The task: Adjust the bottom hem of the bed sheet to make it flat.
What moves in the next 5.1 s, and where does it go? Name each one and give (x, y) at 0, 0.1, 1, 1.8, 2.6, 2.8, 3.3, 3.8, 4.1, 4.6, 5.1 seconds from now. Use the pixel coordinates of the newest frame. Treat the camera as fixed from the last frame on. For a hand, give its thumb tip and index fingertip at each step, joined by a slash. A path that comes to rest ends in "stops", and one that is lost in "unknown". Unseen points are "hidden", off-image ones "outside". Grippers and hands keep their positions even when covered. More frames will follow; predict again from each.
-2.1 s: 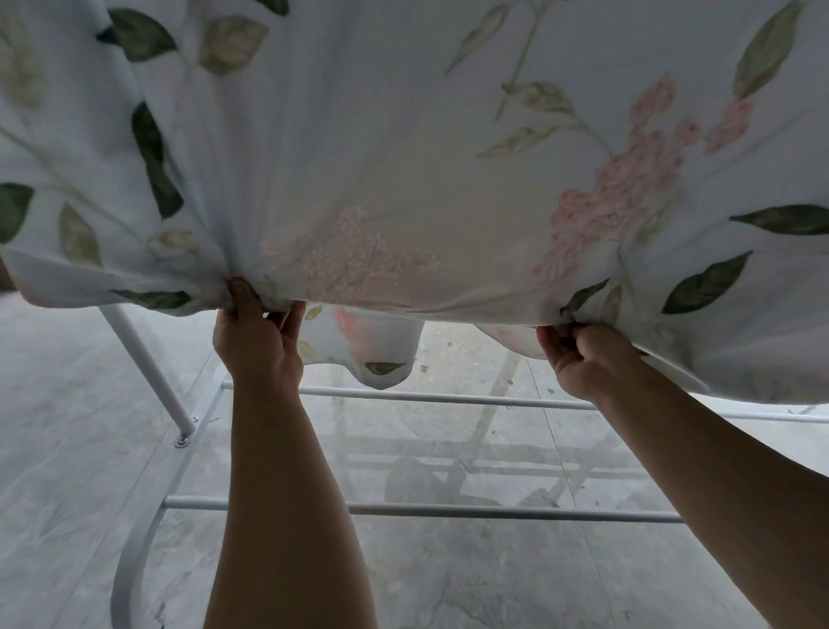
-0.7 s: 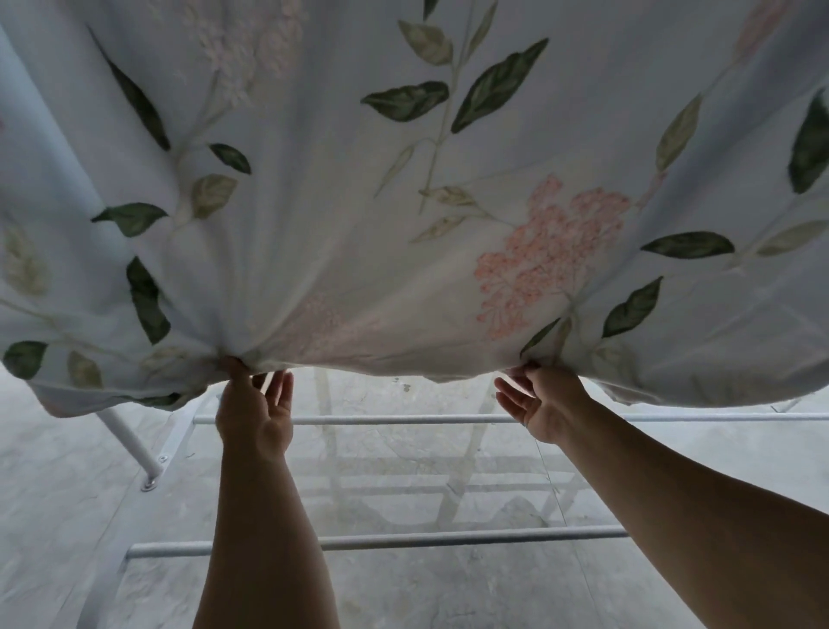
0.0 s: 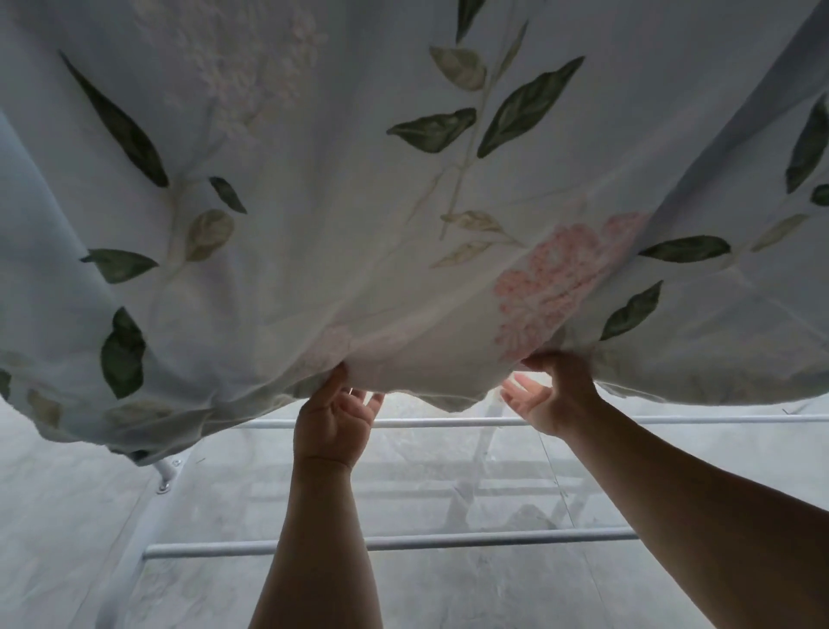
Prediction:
white floral bed sheet: (421, 195) (411, 196) (392, 196) (394, 205) (395, 206) (396, 207) (388, 208) (392, 200) (395, 198) (403, 196) (412, 177)
left hand: (354, 368)/(354, 343) (343, 371)/(339, 346) (328, 360)/(334, 370) (234, 372)/(254, 355) (274, 366)/(276, 355) (278, 369)/(279, 358) (117, 362)/(132, 348) (157, 376)/(181, 380) (162, 389)/(187, 398) (130, 397)/(177, 369) (232, 361)/(238, 367)
right hand: (521, 369)/(515, 357) (534, 363)/(527, 352) (573, 354)/(571, 351) (529, 371)/(529, 374) (425, 363)/(410, 341) (421, 368)/(413, 337) (437, 369)/(448, 346) (449, 361)/(460, 342) (448, 363)/(458, 344) (443, 369)/(449, 350) (439, 366)/(445, 372)

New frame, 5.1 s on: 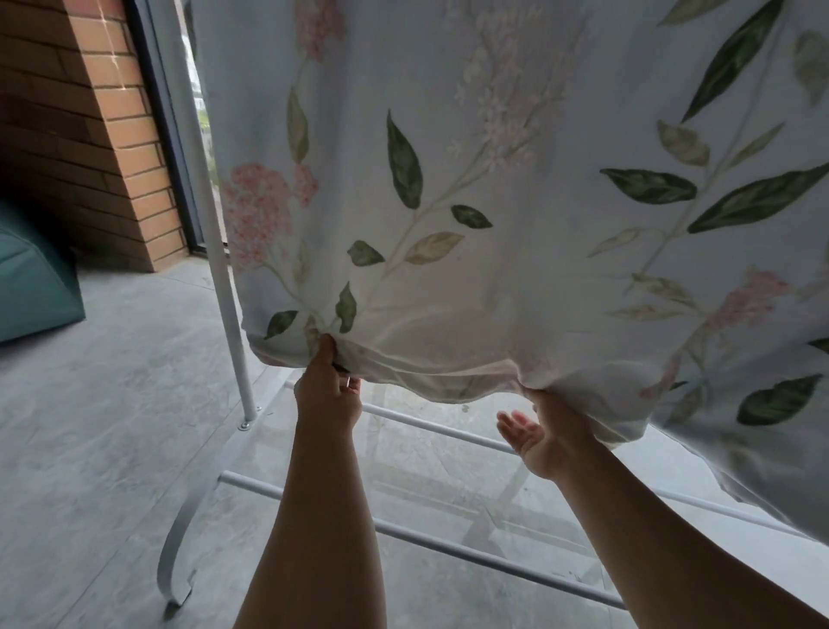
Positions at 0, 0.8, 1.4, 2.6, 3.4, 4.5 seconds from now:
left hand: (335, 332)/(336, 340) (367, 212)/(348, 191) unknown
right hand: (513, 386)/(514, 394) (474, 253)/(442, 266) unknown

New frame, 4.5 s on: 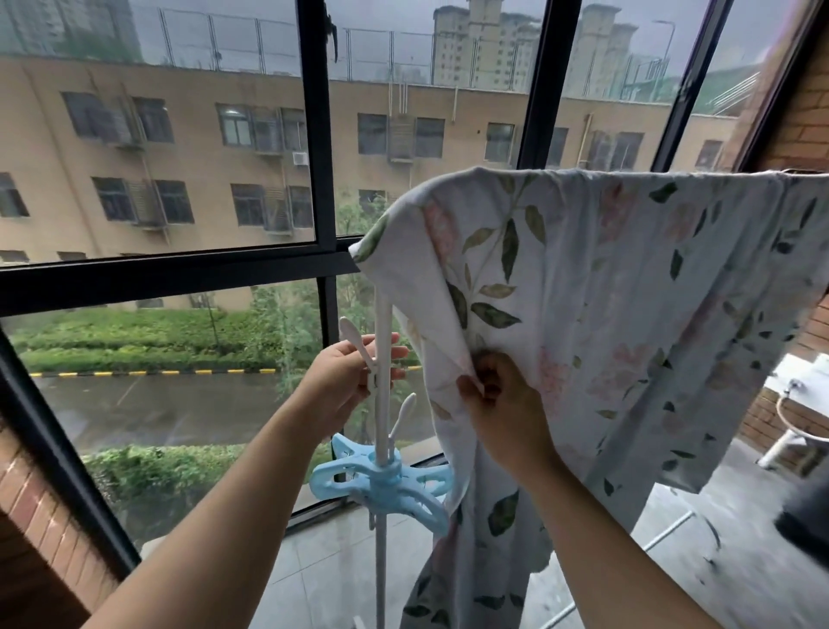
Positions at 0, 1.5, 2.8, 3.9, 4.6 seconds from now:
white floral bed sheet: (589, 350) (595, 365) (564, 369) (500, 369) (514, 365)
left hand: (384, 350)/(396, 345) (344, 289)/(350, 324) (257, 163)/(302, 121) (181, 182)/(212, 160) (194, 171)/(192, 143)
right hand: (459, 376)/(468, 369) (396, 450)/(420, 456) (518, 136)/(518, 196) (437, 134)/(458, 197) (479, 166)/(469, 188)

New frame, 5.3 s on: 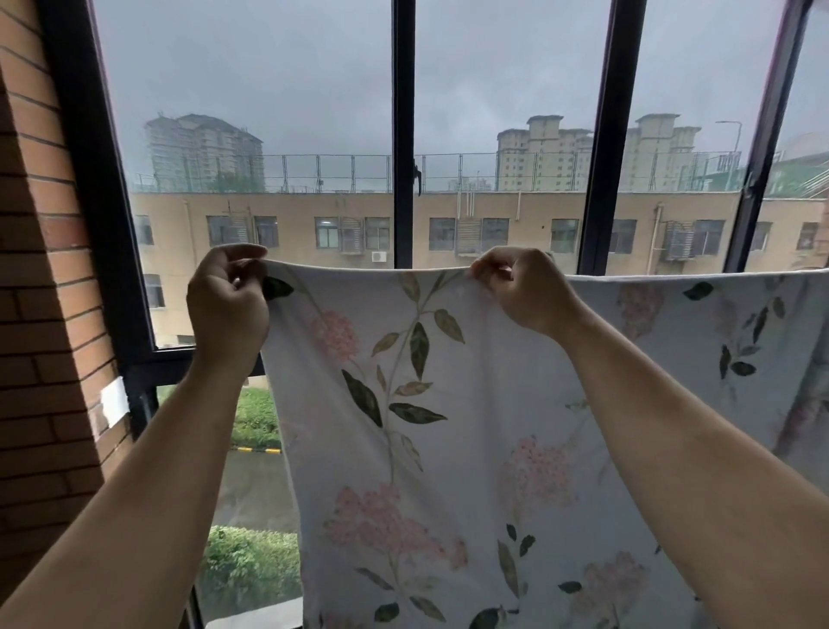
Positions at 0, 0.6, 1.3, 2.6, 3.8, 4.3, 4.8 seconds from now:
white floral bed sheet: (544, 447) (538, 455) (523, 445) (649, 430) (761, 405) (805, 403) (821, 382)
left hand: (252, 270)/(262, 248) (254, 293)/(254, 278) (225, 280)/(216, 269) (610, 275)/(608, 289) (748, 277)/(726, 294) (811, 277)/(803, 286) (821, 258)/(818, 280)
right hand: (477, 269)/(471, 273) (532, 274)/(524, 283) (511, 269)/(511, 275) (640, 276)/(633, 293) (815, 268)/(797, 282) outside/(817, 278) outside

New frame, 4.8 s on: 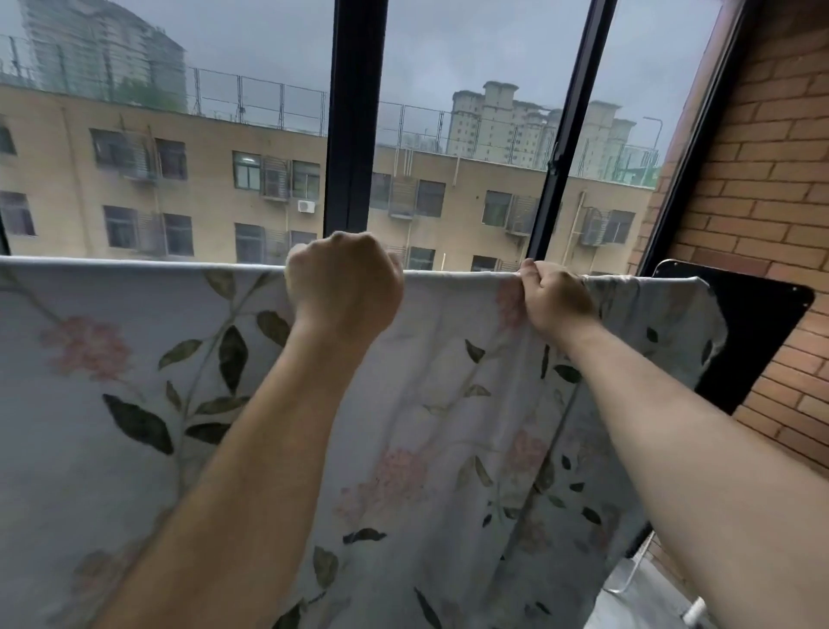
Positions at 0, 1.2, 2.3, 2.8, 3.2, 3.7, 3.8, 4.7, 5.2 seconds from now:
white floral bed sheet: (363, 447) (432, 443) (447, 440) (467, 417) (458, 420) (449, 419) (465, 421) (551, 420) (570, 399)
left hand: (370, 243)/(360, 281) (543, 262)/(531, 283) (567, 261)/(537, 286) (565, 260)/(542, 288) (642, 267)/(622, 293) (651, 258)/(630, 277) (692, 257)/(665, 273) (700, 268)/(668, 283) (697, 263)/(669, 286)
right hand: (529, 261)/(521, 288) (584, 262)/(566, 274) (646, 264)/(625, 277) (657, 265)/(639, 281) (676, 259)/(659, 279) (700, 268)/(665, 281) (700, 271)/(665, 282) (751, 290)/(743, 292) (796, 269)/(789, 268)

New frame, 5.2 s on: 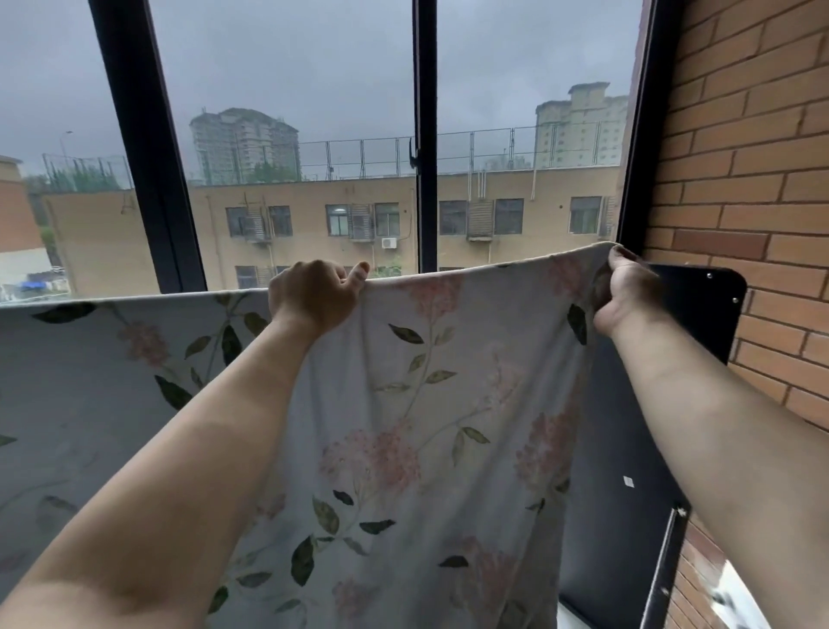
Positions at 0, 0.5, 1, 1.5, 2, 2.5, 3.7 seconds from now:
white floral bed sheet: (317, 454) (331, 453) (343, 453) (385, 476) (408, 496) (433, 506) (298, 523)
left hand: (363, 261)/(337, 299) (363, 261)/(331, 300) (440, 297)/(391, 300) (507, 283)/(492, 289) (588, 299)/(557, 295) (603, 314)/(609, 312) outside
right hand: (605, 245)/(599, 246) (652, 269)/(645, 274) (650, 274)/(645, 270) (664, 294)/(652, 284) (683, 326)/(671, 300) (682, 371)/(678, 363) outside

